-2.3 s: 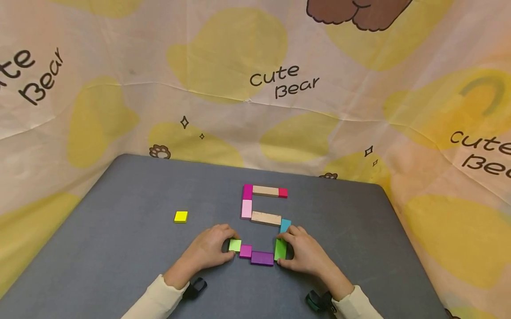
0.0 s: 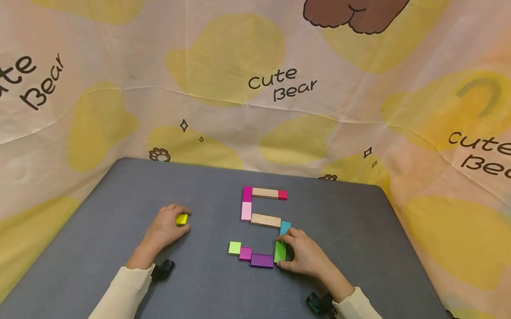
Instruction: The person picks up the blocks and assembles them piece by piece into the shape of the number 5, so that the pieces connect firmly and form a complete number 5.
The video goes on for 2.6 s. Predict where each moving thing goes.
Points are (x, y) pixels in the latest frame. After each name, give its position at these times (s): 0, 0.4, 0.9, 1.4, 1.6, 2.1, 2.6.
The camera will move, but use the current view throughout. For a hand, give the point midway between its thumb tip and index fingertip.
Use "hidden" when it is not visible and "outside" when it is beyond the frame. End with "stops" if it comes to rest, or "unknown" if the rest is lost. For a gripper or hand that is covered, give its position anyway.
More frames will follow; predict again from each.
yellow square block: (181, 219) (181, 218) (192, 220) (207, 225) (214, 227) (220, 230) (220, 230)
left hand: (185, 219) (185, 219) (196, 220) (211, 227) (217, 229) (224, 232) (218, 232)

